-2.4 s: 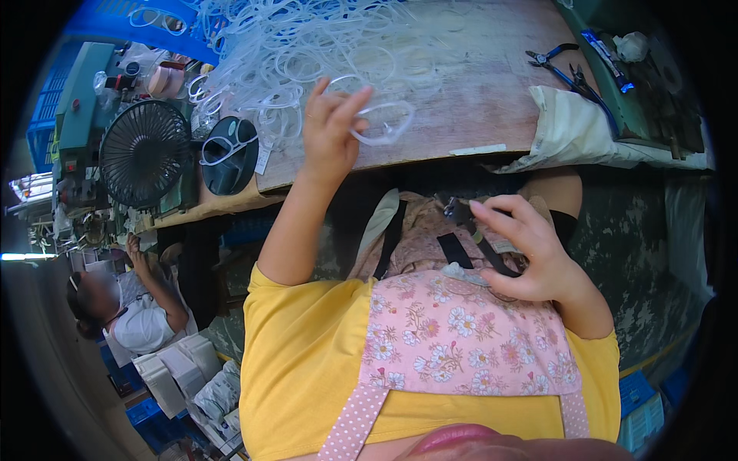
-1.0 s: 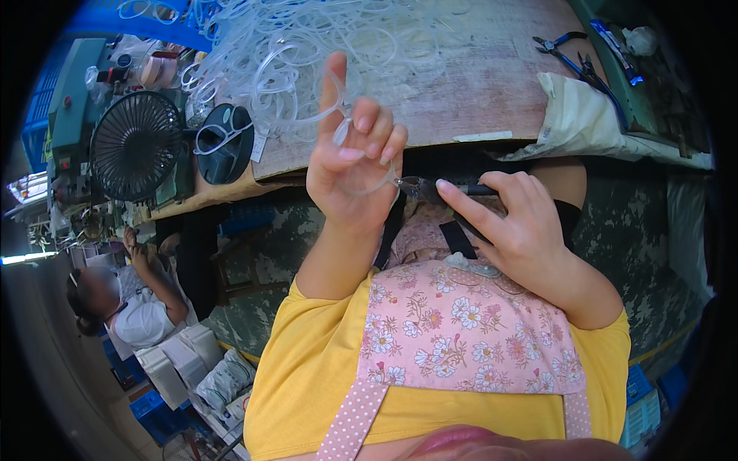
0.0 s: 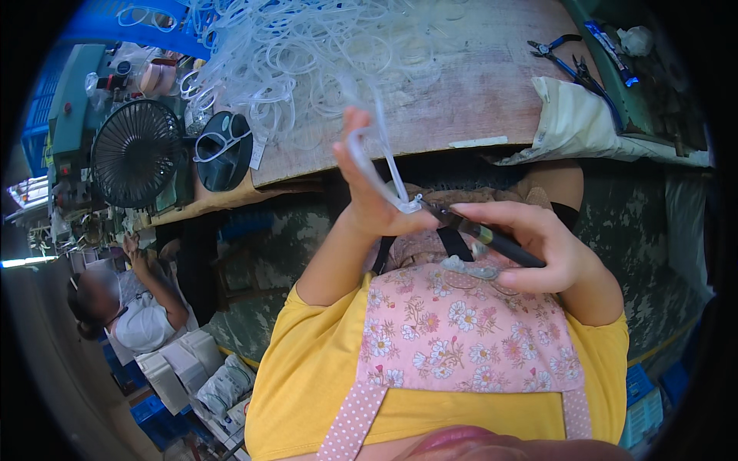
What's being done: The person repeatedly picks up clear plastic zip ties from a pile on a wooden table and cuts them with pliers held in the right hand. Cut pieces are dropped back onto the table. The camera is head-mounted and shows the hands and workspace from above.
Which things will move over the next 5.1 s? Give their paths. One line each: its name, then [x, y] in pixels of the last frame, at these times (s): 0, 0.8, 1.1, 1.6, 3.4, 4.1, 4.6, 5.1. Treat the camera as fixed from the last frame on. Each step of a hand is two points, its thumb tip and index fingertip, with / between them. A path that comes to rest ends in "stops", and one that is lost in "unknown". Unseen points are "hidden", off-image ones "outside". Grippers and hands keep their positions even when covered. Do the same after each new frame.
black-handled cutting pliers: [464, 224] [475, 179] [475, 187] [476, 166] [434, 196] [436, 195] [442, 200] [461, 187]
clear plastic eyeglass frame: hidden hidden hidden [395, 127] [336, 121] [357, 116] [389, 113] [336, 120]
left hand: [417, 196]/[333, 103] [392, 137]/[391, 106] [357, 42]/[346, 23] [341, 97]/[395, 76] [336, 154]/[310, 73] [341, 152]/[349, 61] [336, 127]/[390, 64] [321, 119]/[325, 69]
right hand: [495, 289]/[453, 207] [487, 228]/[477, 165] [489, 235]/[479, 175] [484, 218]/[479, 148] [468, 237]/[439, 191] [485, 228]/[447, 195] [485, 238]/[449, 196] [476, 258]/[461, 180]

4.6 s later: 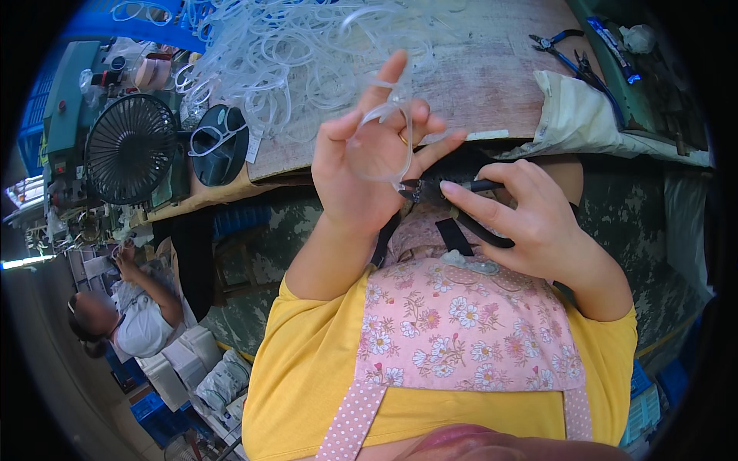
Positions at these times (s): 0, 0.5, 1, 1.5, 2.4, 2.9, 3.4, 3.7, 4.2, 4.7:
black-handled cutting pliers: [443, 194] [464, 180] [431, 197] [470, 176] [492, 204] [499, 144] [438, 194] [437, 194] [443, 191] [452, 201]
clear plastic eyeglass frame: [390, 104] [334, 111] [344, 116] [392, 113] hidden hidden hidden hidden hidden hidden
clear plastic eyeglass frame: hidden hidden hidden hidden hidden [297, 76] [340, 107] [338, 115] [382, 106] [434, 104]
left hand: [334, 118]/[391, 54] [319, 110]/[323, 59] [317, 109]/[340, 52] [371, 90]/[421, 59] [375, 33]/[380, 20] [345, 84]/[286, 54] [319, 132]/[323, 68] [319, 145]/[319, 70] [361, 119]/[389, 65] [314, 123]/[396, 66]
right hand: [486, 233]/[451, 190] [477, 253]/[464, 173] [473, 232]/[433, 196] [486, 220]/[464, 167] [500, 239]/[487, 181] [500, 205]/[486, 140] [471, 234]/[444, 190] [472, 234]/[443, 191] [489, 217]/[451, 187] [480, 247]/[452, 193]

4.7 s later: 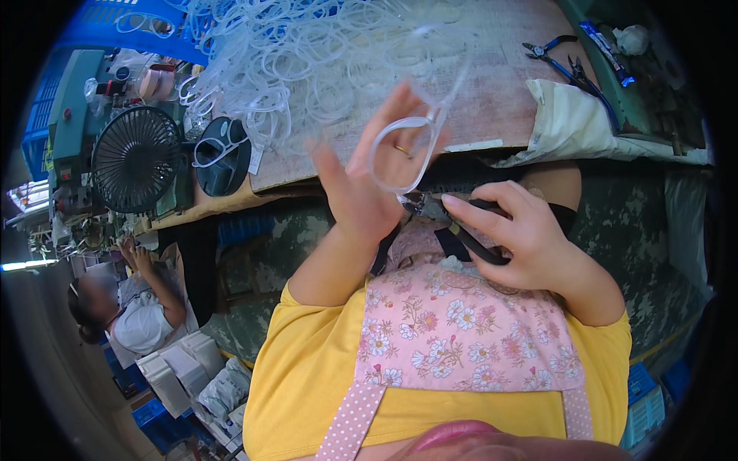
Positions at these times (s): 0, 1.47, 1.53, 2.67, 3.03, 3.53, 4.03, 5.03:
black-handled cutting pliers: [445, 211] [447, 202] [450, 200] [514, 171] [447, 198] [437, 209] [494, 181] [432, 202]
clear plastic eyeglass frame: [427, 118] [389, 121] [389, 121] hidden hidden hidden hidden hidden
clear plastic eyeglass frame: hidden hidden hidden [326, 38] [344, 114] [351, 126] [430, 153] [338, 135]
left hand: [312, 140]/[390, 82] [346, 79]/[416, 51] [352, 76]/[422, 51] [316, 50]/[311, 21] [274, 102]/[353, 55] [279, 110]/[376, 63] [443, 190]/[374, 119] [321, 171]/[315, 88]
right hand: [474, 255]/[445, 204] [497, 222]/[453, 203] [499, 218]/[457, 192] [507, 218]/[503, 155] [473, 241]/[450, 187] [472, 244]/[435, 206] [535, 288]/[471, 172] [473, 237]/[433, 200]

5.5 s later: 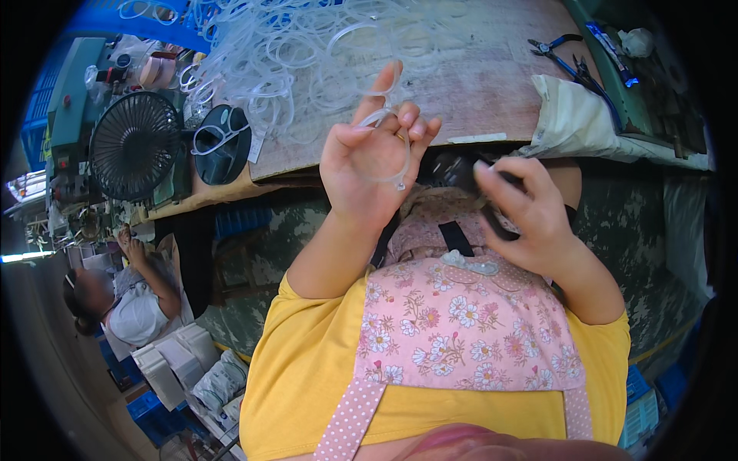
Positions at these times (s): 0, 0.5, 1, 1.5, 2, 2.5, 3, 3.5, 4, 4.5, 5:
black-handled cutting pliers: [470, 179] [444, 201] [453, 191] [482, 190] [490, 155] [499, 156] [477, 154] [441, 193] [462, 175] [447, 195] [488, 201]
clear plastic eyeglass frame: [385, 109] [396, 115] [408, 115] hidden hidden hidden hidden hidden hidden hidden hidden
clear plastic eyeglass frame: hidden hidden hidden hidden hidden outside [332, 58] [351, 102] [397, 100] [407, 102] [416, 155]
left hand: [355, 128]/[393, 66] [370, 138]/[407, 80] [385, 135]/[419, 85] [380, 58]/[385, 30] [359, 41]/outside [320, 24]/outside [320, 70]/[314, 13] [335, 142]/[339, 59] [365, 120]/[414, 62] [362, 114]/[408, 64] [415, 157]/[373, 98]
right hand: [486, 216]/[466, 166] [481, 235]/[445, 199] [482, 238]/[458, 182] [495, 240]/[491, 175] [497, 219]/[492, 140] [505, 220]/[498, 145] [483, 226]/[483, 141] [475, 240]/[446, 189] [488, 223]/[466, 173] [480, 241]/[452, 189] [577, 224]/[451, 213]

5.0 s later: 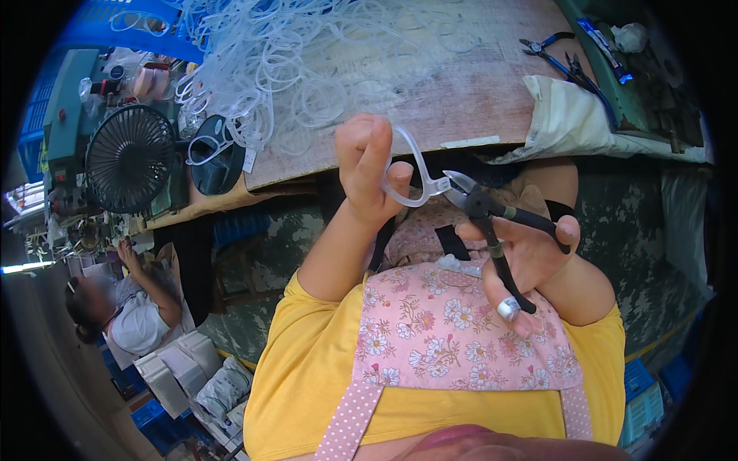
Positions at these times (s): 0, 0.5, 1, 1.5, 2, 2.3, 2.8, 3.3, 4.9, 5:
black-handled cutting pliers: [480, 207] [435, 201] [483, 193] [468, 205] [445, 186] [433, 197] [432, 199] [450, 195] [563, 116] [550, 117]
clear plastic eyeglass frame: [406, 164] [340, 128] hidden hidden hidden hidden hidden hidden hidden hidden
clear plastic eyeglass frame: hidden hidden hidden [401, 56] [345, 111] [342, 120] [344, 123] [390, 108] hidden hidden
left hand: [405, 166]/[361, 108] [293, 115]/[312, 64] [430, 173]/[434, 139] [383, 43]/[392, 28] [342, 130]/[328, 69] [337, 154]/[324, 76] [338, 158]/[330, 72] [355, 124]/[405, 64] [457, 58]/[445, 35] [458, 70]/[451, 48]
right hand: [571, 227]/[443, 220] [470, 243]/[439, 201] [498, 245]/[482, 184] [489, 253]/[474, 191] [469, 236]/[449, 175] [469, 241]/[438, 196] [470, 239]/[437, 197] [482, 233]/[458, 184] [541, 176]/[534, 114] [529, 174]/[523, 114]

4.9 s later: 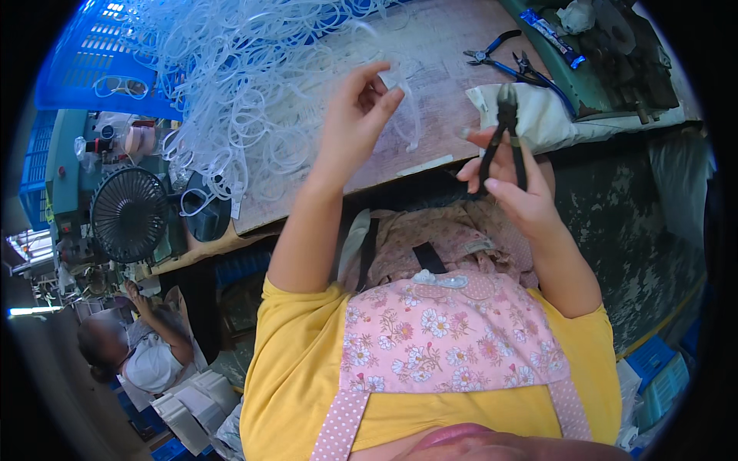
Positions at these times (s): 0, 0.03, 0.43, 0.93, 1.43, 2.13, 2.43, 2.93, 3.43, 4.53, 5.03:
black-handled cutting pliers: [507, 122] [493, 126] [437, 174] [378, 237] [391, 224] [405, 213] [397, 225] [406, 210] [395, 233] [443, 221] [474, 188]
clear plastic eyeglass frame: [392, 86] [389, 98] [343, 156] [339, 165] [296, 176] [328, 157] [350, 154] [304, 170] [301, 177] hidden hidden
left hand: [397, 89]/[387, 67] [397, 102]/[393, 79] [313, 158]/[327, 136] [345, 172]/[321, 132] [282, 198]/[271, 142] [305, 168]/[330, 120] [300, 166]/[352, 126] [271, 171]/[289, 126] [262, 172]/[284, 126] [412, 173]/[417, 144] [334, 40]/[341, 23]
right hand: [492, 187]/[479, 127] [480, 187]/[467, 130] [429, 221]/[411, 176] [398, 257]/[370, 213] [432, 257]/[388, 219] [436, 245]/[392, 207] [438, 252]/[395, 223] [434, 248]/[399, 193] [440, 261]/[393, 230] [458, 252]/[436, 207] [473, 248]/[469, 171]

